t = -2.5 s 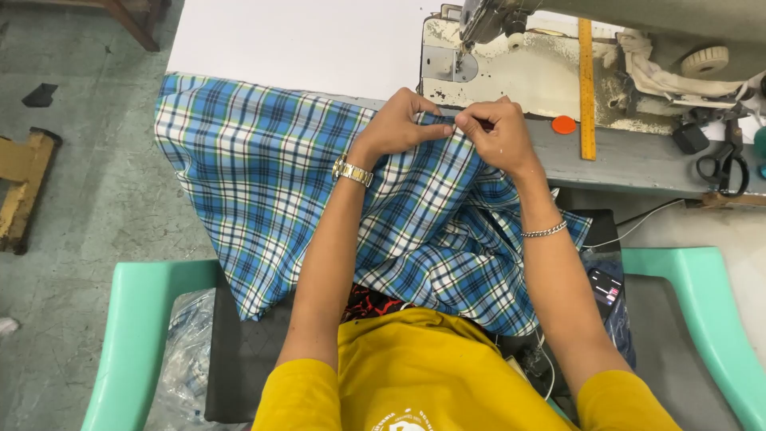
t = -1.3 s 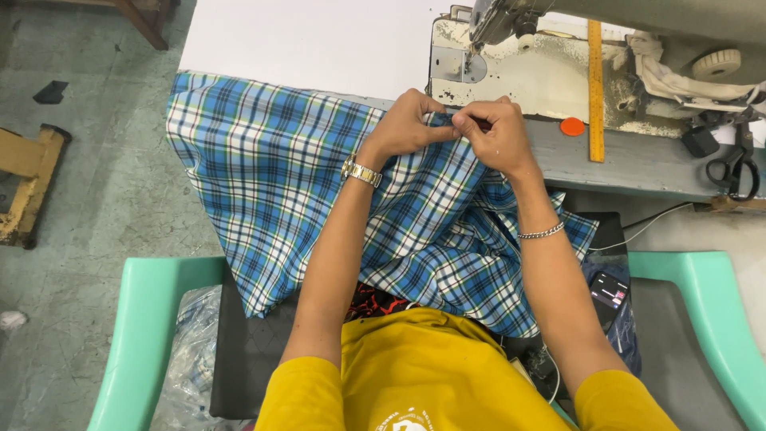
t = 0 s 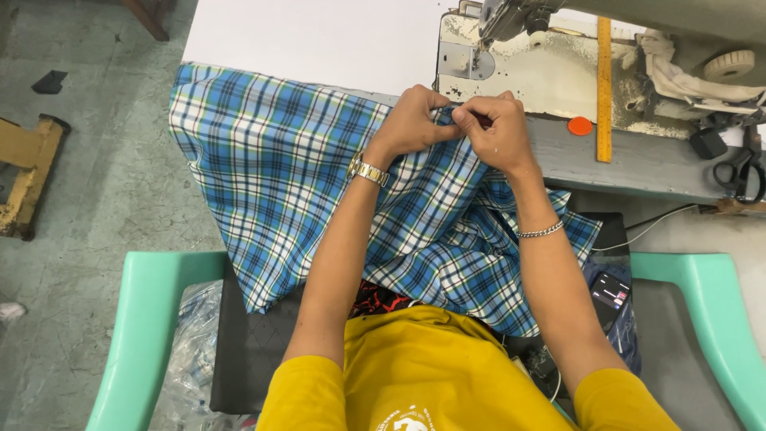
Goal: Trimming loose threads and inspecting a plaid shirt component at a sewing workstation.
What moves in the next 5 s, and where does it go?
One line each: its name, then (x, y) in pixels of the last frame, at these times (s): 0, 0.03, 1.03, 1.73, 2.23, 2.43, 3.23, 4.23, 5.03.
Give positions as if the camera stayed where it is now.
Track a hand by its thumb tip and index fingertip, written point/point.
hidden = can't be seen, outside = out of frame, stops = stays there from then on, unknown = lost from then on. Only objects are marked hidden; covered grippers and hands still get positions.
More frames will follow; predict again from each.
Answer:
red-handled thread snips: (482, 120) (482, 120) (489, 121) (507, 139) (511, 142) (504, 129) (453, 111) stops
left hand: (465, 131)/(442, 135) (465, 131)/(442, 136) (459, 135)/(443, 138) (463, 135)/(456, 125) (440, 134)/(431, 132) (445, 122)/(438, 125) (434, 121)/(432, 124) (437, 123)/(434, 125) (439, 128)/(436, 128)
right hand: (451, 106)/(455, 126) (450, 107)/(455, 126) (458, 108)/(462, 132) (480, 138)/(494, 154) (489, 146)/(497, 157) (479, 131)/(483, 129) (445, 111)/(452, 111) (447, 113)/(454, 113) (444, 118)/(452, 114)

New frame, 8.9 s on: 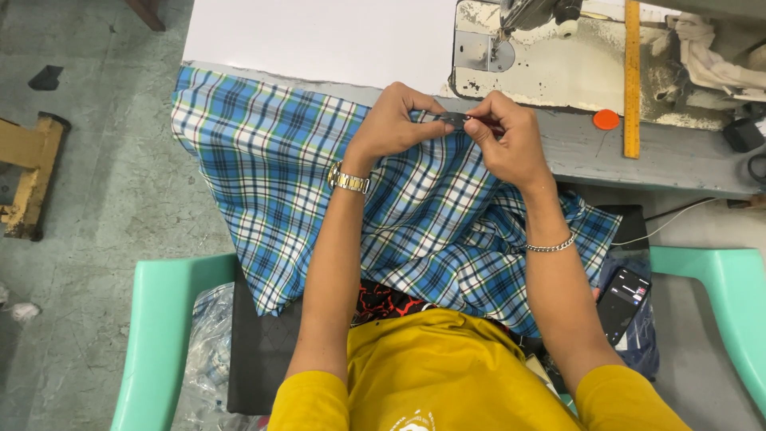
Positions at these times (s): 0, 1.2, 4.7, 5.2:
blue plaid shirt: (385, 204) (384, 203) (397, 216) (372, 200)
red-handled thread snips: (467, 119) (469, 122) outside (616, 185)
right hand: (461, 118)/(465, 120) (439, 142)/(460, 119) outside (593, 265)/(563, 174)

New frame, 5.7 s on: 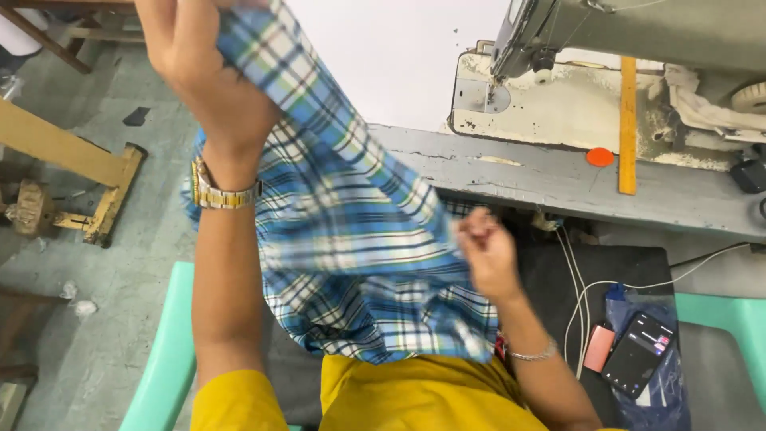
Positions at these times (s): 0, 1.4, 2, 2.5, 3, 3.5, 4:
blue plaid shirt: (341, 215) (419, 217) (406, 207) (404, 217) (396, 216) stops
red-handled thread snips: hidden (718, 385) hidden hidden (689, 350) (694, 348) hidden
left hand: (234, 14)/(258, 18) (455, 155)/(440, 138) (454, 151)/(443, 137) (450, 148)/(440, 137) (445, 148)/(436, 140) (444, 147)/(434, 144) (444, 157)/(436, 150)
right hand: (467, 234)/(472, 232) (673, 359)/(708, 384) (627, 334)/(680, 361) (628, 331)/(676, 356) (627, 331)/(676, 355) (640, 328)/(681, 357) (611, 214)/(606, 211)

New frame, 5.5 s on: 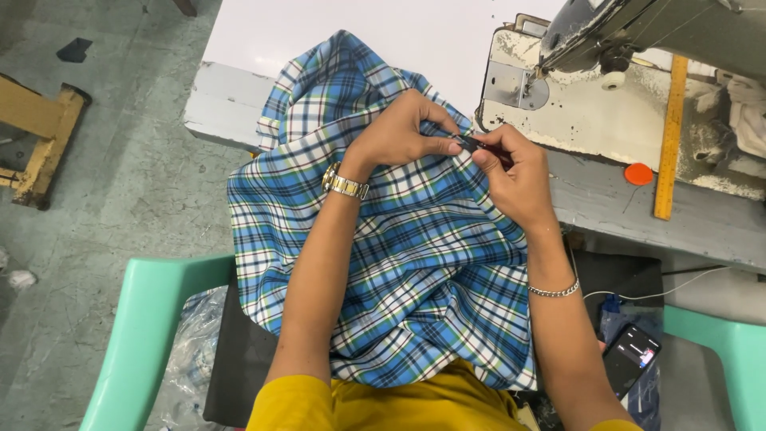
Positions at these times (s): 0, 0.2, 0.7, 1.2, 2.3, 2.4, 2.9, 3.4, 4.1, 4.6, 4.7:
red-handled thread snips: (480, 146) (478, 146) (477, 146) (473, 145) (470, 147) (471, 149) (470, 148) (472, 150) (508, 131) (489, 138) (486, 141)
left hand: (467, 152)/(469, 140) (468, 151)/(470, 139) (467, 156)/(465, 146) (464, 162)/(462, 151) (462, 164)/(463, 153) (463, 165)/(463, 154) (462, 166)/(465, 154) (464, 168)/(463, 156) (469, 133)/(424, 151) (465, 162)/(451, 162) (464, 165)/(447, 163)
right hand: (471, 149)/(476, 144) (470, 146)/(475, 145) (466, 148)/(473, 145) (461, 149)/(470, 145) (456, 152)/(465, 147) (457, 152)/(465, 148) (454, 153)/(465, 146) (458, 153)/(468, 149) (518, 134)/(484, 139) (497, 139)/(491, 147) (488, 143)/(486, 152)

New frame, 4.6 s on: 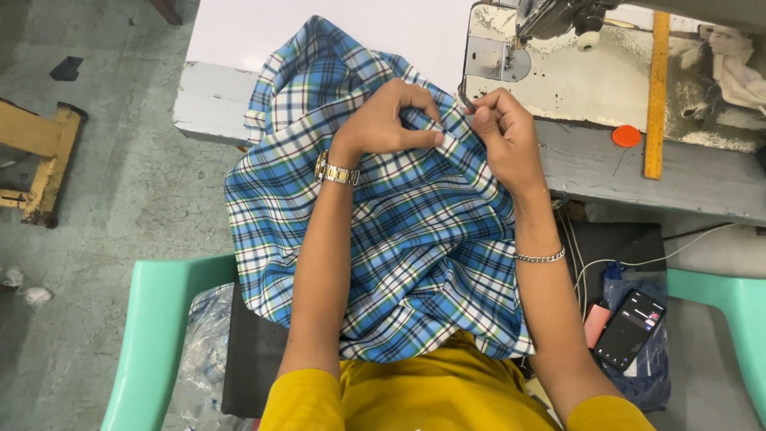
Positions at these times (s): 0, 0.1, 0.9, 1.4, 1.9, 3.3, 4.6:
red-handled thread snips: (472, 109) (468, 112) (456, 123) (456, 126) (454, 127) (463, 106) (459, 130)
right hand: (478, 108)/(475, 118) (470, 113)/(470, 123) (451, 124)/(461, 133) (448, 126)/(462, 134) (449, 128)/(463, 136) (467, 111)/(474, 121) (448, 133)/(465, 140)

